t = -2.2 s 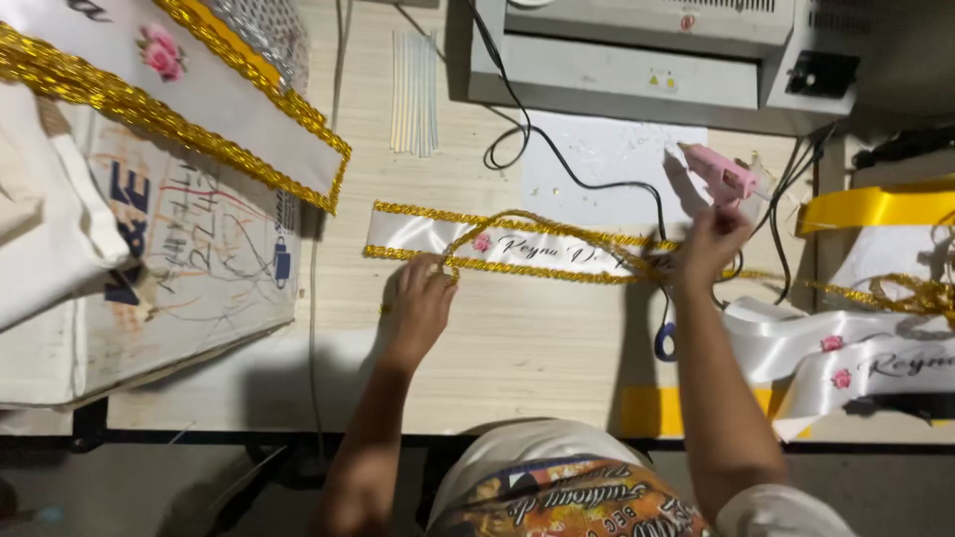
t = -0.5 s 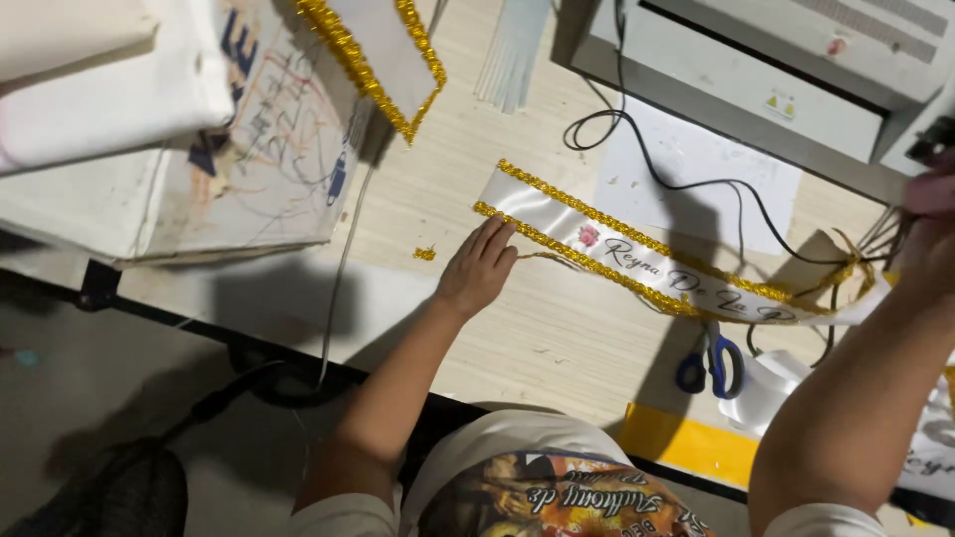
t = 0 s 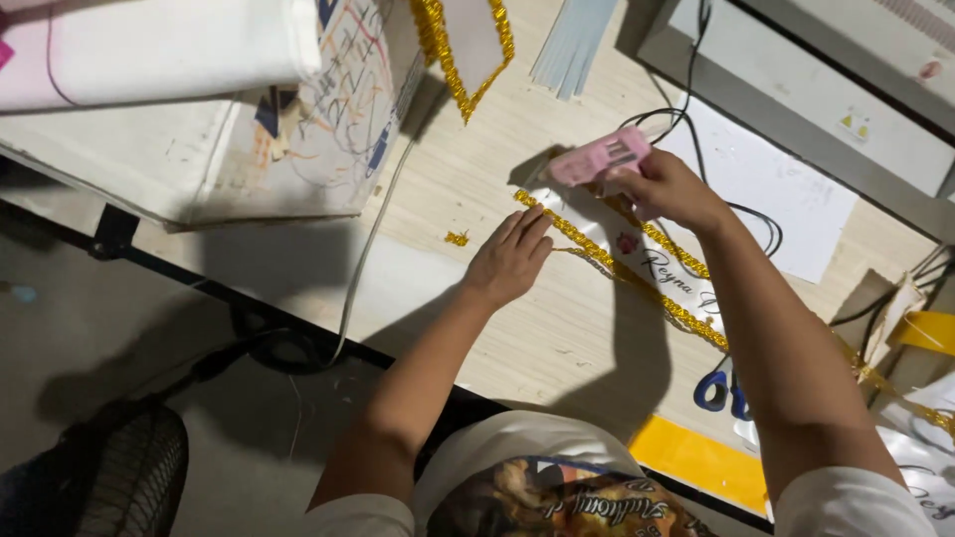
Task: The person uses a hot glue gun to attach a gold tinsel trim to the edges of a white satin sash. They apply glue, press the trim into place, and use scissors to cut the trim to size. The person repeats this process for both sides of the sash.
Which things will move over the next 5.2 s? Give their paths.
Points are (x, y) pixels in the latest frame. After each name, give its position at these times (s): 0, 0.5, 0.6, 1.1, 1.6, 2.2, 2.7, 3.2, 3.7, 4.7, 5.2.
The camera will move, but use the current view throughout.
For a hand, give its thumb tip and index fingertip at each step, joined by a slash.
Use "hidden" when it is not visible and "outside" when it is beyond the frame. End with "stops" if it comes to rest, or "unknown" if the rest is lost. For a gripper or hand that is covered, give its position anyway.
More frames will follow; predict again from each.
pink hot glue gun: (604, 157) (575, 160) (574, 160) (572, 158) (584, 146) (600, 130) (607, 125) (691, 148) (836, 225) (833, 199) (833, 199)
white satin sash with gold edges: (661, 268) (663, 264) (662, 263) (661, 264) (662, 266) (662, 266) (661, 267) (671, 272) (614, 203) stops
long gold tinsel trim: (613, 273) (611, 264) (611, 264) (611, 266) (613, 267) (616, 270) (617, 271) (620, 271) (658, 296) (636, 186) (619, 193)
left hand: (544, 251)/(543, 239) (544, 249)/(544, 238) (543, 249)/(543, 239) (542, 250)/(542, 239) (544, 248)/(543, 239) (544, 248)/(543, 238) (544, 249)/(543, 240) (545, 248)/(544, 240) (552, 247)/(555, 244) (505, 146)/(505, 148) (514, 153)/(513, 150)
right hand: (618, 175)/(616, 184) (579, 179)/(586, 174) (577, 181)/(586, 178) (576, 177)/(586, 173) (588, 167)/(598, 160) (602, 153)/(616, 147) (608, 145)/(623, 142) (691, 175)/(697, 162) (817, 247)/(824, 238) (557, 122)/(555, 125) (545, 110)/(546, 115)

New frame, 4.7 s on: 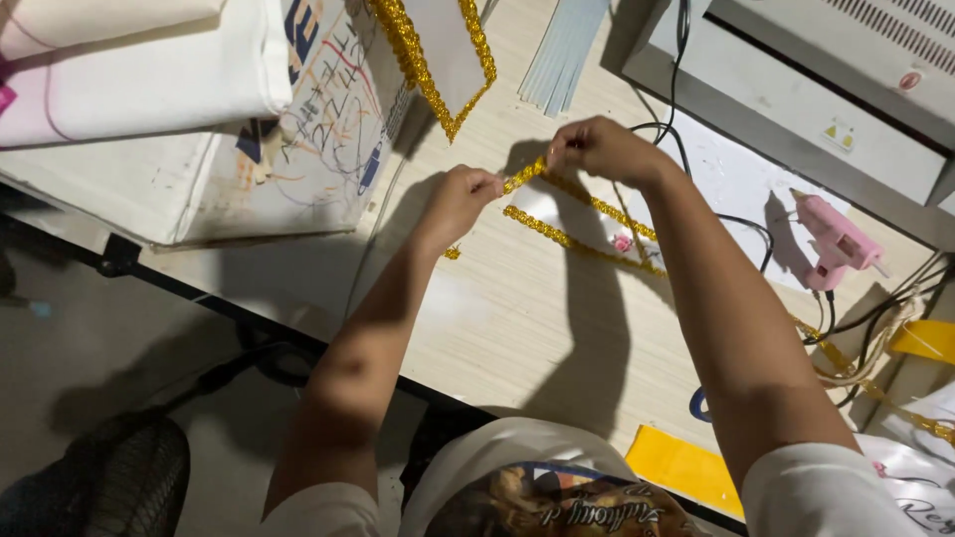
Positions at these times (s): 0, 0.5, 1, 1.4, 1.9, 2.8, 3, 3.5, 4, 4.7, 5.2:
white satin sash with gold edges: (616, 242) (616, 242) (599, 234) (597, 235) (596, 237) (598, 241) (603, 244) (672, 278) (674, 279) (688, 277) (687, 270)
long gold tinsel trim: (631, 224) (616, 228) (608, 223) (602, 216) (586, 203) (523, 188) (604, 230) (653, 241) (653, 242) (675, 245) (673, 243)
left hand: (502, 186)/(502, 188) (512, 191)/(510, 188) (512, 192)/(507, 187) (512, 197)/(506, 188) (511, 198)/(505, 193) (497, 226)/(504, 214) (499, 227)/(504, 216) (500, 226)/(505, 216) (500, 229)/(504, 217) (505, 227)/(510, 216) (501, 223)/(510, 212)
right hand: (551, 164)/(549, 166) (540, 150)/(542, 155) (540, 155)/(544, 153) (540, 158)/(543, 153) (541, 162)/(546, 153) (538, 164)/(551, 148) (543, 160)/(552, 140) (542, 208)/(533, 174) (543, 210)/(529, 171) (545, 207)/(529, 177) (544, 226)/(522, 193)

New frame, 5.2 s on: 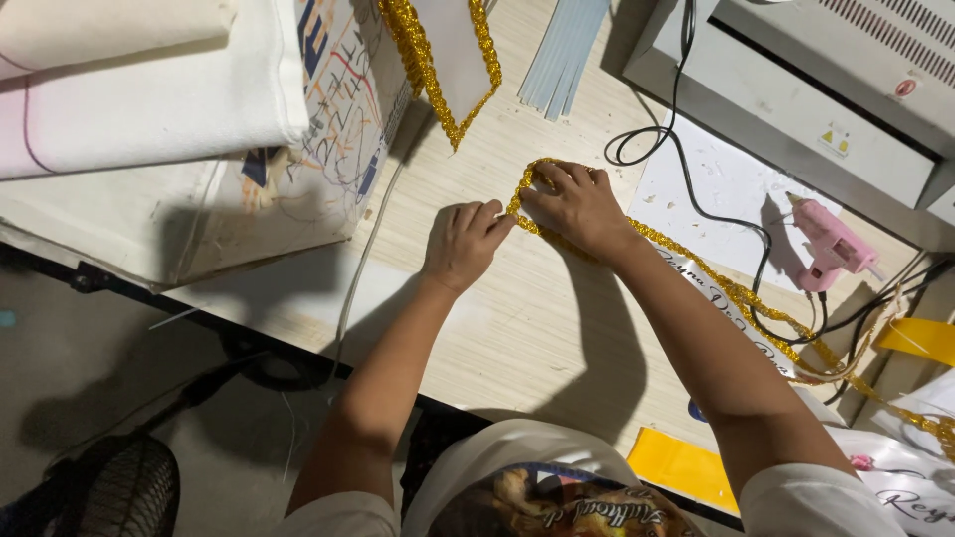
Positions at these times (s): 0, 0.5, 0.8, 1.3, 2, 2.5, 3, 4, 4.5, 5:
white satin sash with gold edges: (692, 277) (701, 278) (702, 271) (699, 273) (686, 268) (593, 247) (604, 245) (596, 247) (602, 253) (622, 278)
long gold tinsel trim: (679, 249) (686, 249) (690, 248) (684, 241) (676, 241) (595, 241) (613, 245) (587, 233) (582, 227) (581, 238)
left hand: (501, 224)/(512, 212) (503, 227)/(510, 216) (509, 226)/(511, 219) (507, 229)/(524, 213) (507, 226)/(514, 211) (504, 211)/(499, 205) (519, 205)/(489, 171) (512, 197)/(503, 196) (511, 196)/(501, 187) (513, 224)/(503, 178)
right hand: (545, 227)/(523, 192) (550, 187)/(533, 172) (544, 177)/(532, 165) (541, 180)/(527, 166) (527, 176)/(536, 156) (541, 154)/(548, 139) (548, 162)/(548, 158) (534, 162)/(543, 151) (534, 167)/(531, 152) (539, 188)/(529, 169)

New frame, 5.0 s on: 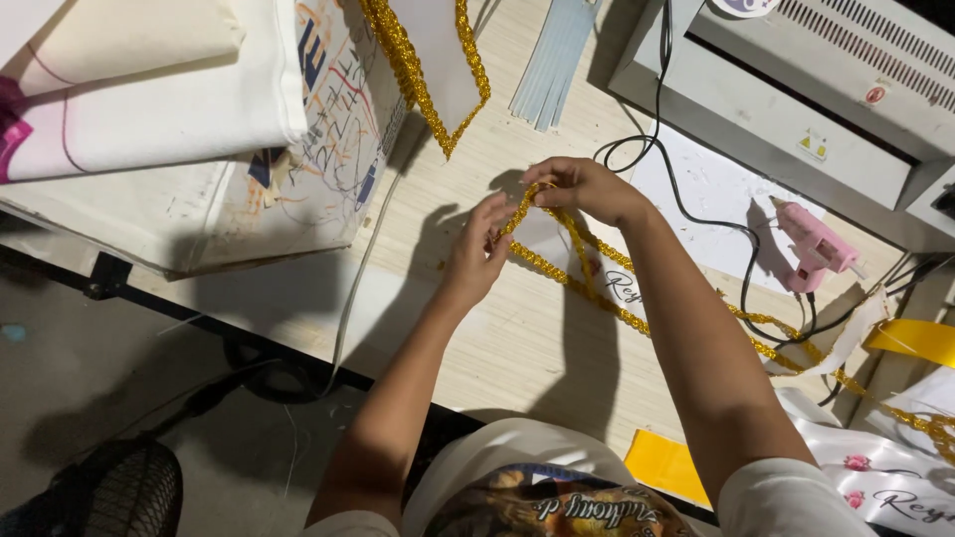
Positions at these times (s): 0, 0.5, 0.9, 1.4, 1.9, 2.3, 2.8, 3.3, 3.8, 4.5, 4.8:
white satin sash with gold edges: (621, 285) (640, 290) (645, 297) (647, 276) (643, 283) (635, 280) (634, 291) (643, 264) (654, 278) (710, 321) (700, 319)
long gold tinsel trim: (579, 248) (606, 244) (612, 256) (608, 255) (608, 256) (599, 258) (605, 254) (606, 252) (615, 249) (605, 266) (719, 303)
left hand: (513, 236)/(501, 193) (531, 220)/(514, 177) (521, 213)/(514, 177) (548, 212)/(538, 176) (552, 212)/(539, 168) (548, 215)/(535, 172) (528, 219)/(513, 182) (560, 219)/(559, 188) (559, 206)/(556, 178) (554, 228)/(559, 205) (570, 237)/(577, 198)
right hand: (537, 201)/(526, 183) (581, 194)/(577, 188) (588, 188)/(586, 186) (584, 203)/(584, 171) (583, 202)/(577, 164) (566, 211)/(562, 169) (575, 191)/(569, 160) (580, 193)/(573, 160) (591, 195)/(586, 174) (627, 231)/(624, 247) (576, 254)/(603, 239)

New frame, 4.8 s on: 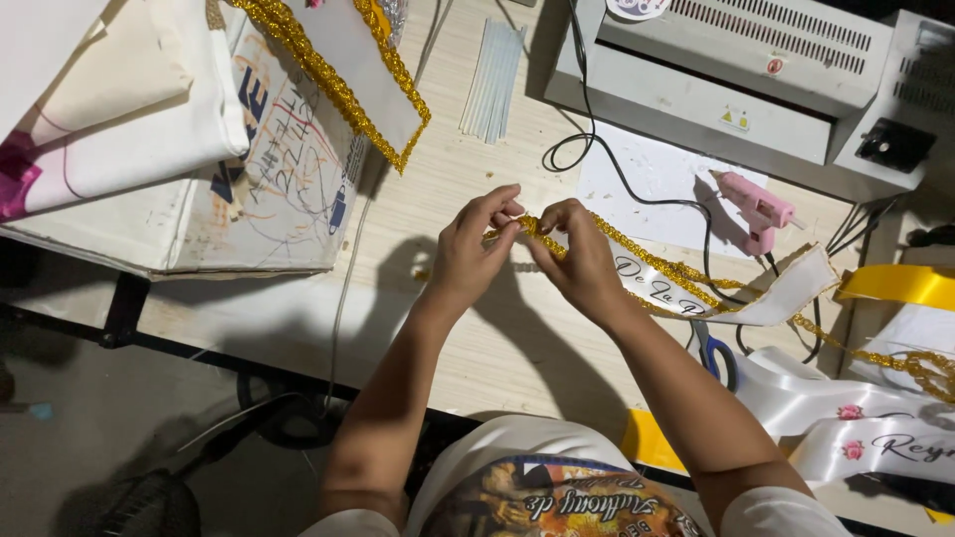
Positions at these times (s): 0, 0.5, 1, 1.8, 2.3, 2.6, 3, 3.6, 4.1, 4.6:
white satin sash with gold edges: (649, 283) (652, 265) (618, 283) (690, 305) (664, 293) (625, 289) (591, 284) (545, 278) (539, 276) (544, 282)
long gold tinsel trim: (664, 265) (624, 237) (651, 219) (720, 332) (650, 317) (723, 251) (661, 242) (625, 243) (609, 229) (609, 227)
blue-handled scissors: (712, 351) (712, 351) (712, 351) (712, 351) (712, 351) (712, 350) (753, 400) (594, 315) (573, 283) (572, 267)
left hand: (518, 226)/(515, 188) (522, 219)/(529, 205) (464, 223)/(474, 219) (565, 327)/(582, 327) (542, 276)/(560, 278) (512, 221)/(522, 211) (480, 211)/(489, 192) (494, 216)/(508, 178) (491, 208)/(507, 179) (491, 206)/(501, 167)
right hand: (528, 243)/(549, 224) (587, 197)/(582, 170) (786, 189)/(770, 184) (806, 312)/(809, 292) (709, 327)/(709, 317) (711, 372)/(725, 368) (749, 424)/(753, 397) (621, 381)/(599, 342) (597, 358)/(589, 315) (588, 343)/(590, 294)

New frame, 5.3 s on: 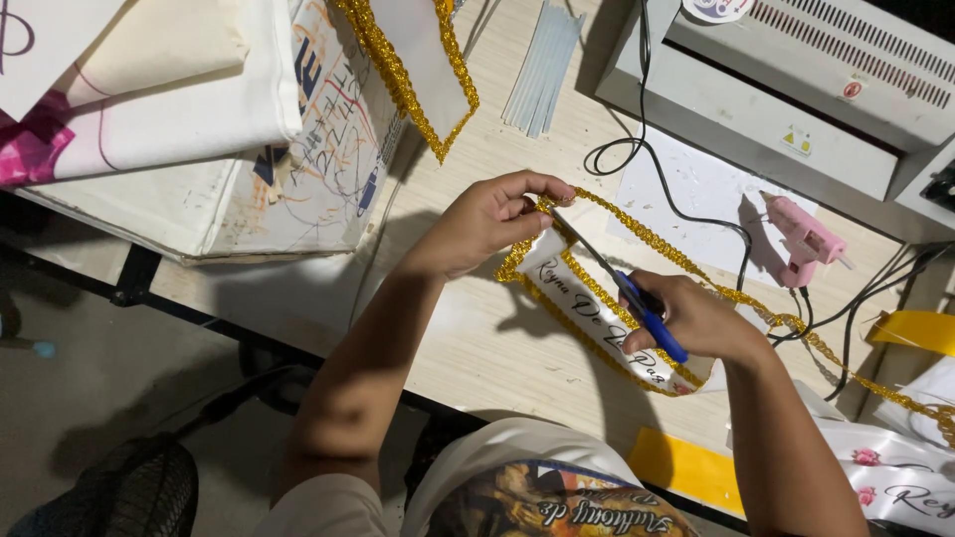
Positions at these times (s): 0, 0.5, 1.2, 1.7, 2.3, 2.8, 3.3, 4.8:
white satin sash with gold edges: (583, 306) (581, 310) (590, 314) (589, 315) (584, 315) (586, 318) (590, 315) (713, 379)
blue-handled scissors: (628, 289) (634, 292) (617, 284) (613, 282) (609, 283) (606, 282) (719, 327) (810, 391)
left hand: (550, 221)/(570, 196) (550, 231)/(571, 197) (557, 233)/(573, 205) (559, 233)/(576, 206) (564, 241)/(581, 219) (565, 244)/(583, 222) (498, 218)/(505, 174) (696, 311)/(722, 284)
right hand: (621, 357)/(629, 308) (635, 353)/(633, 313) (628, 350)/(612, 308) (619, 349)/(613, 310) (632, 346)/(602, 310) (623, 343)/(599, 308) (694, 371)/(714, 328) (758, 414)/(797, 399)

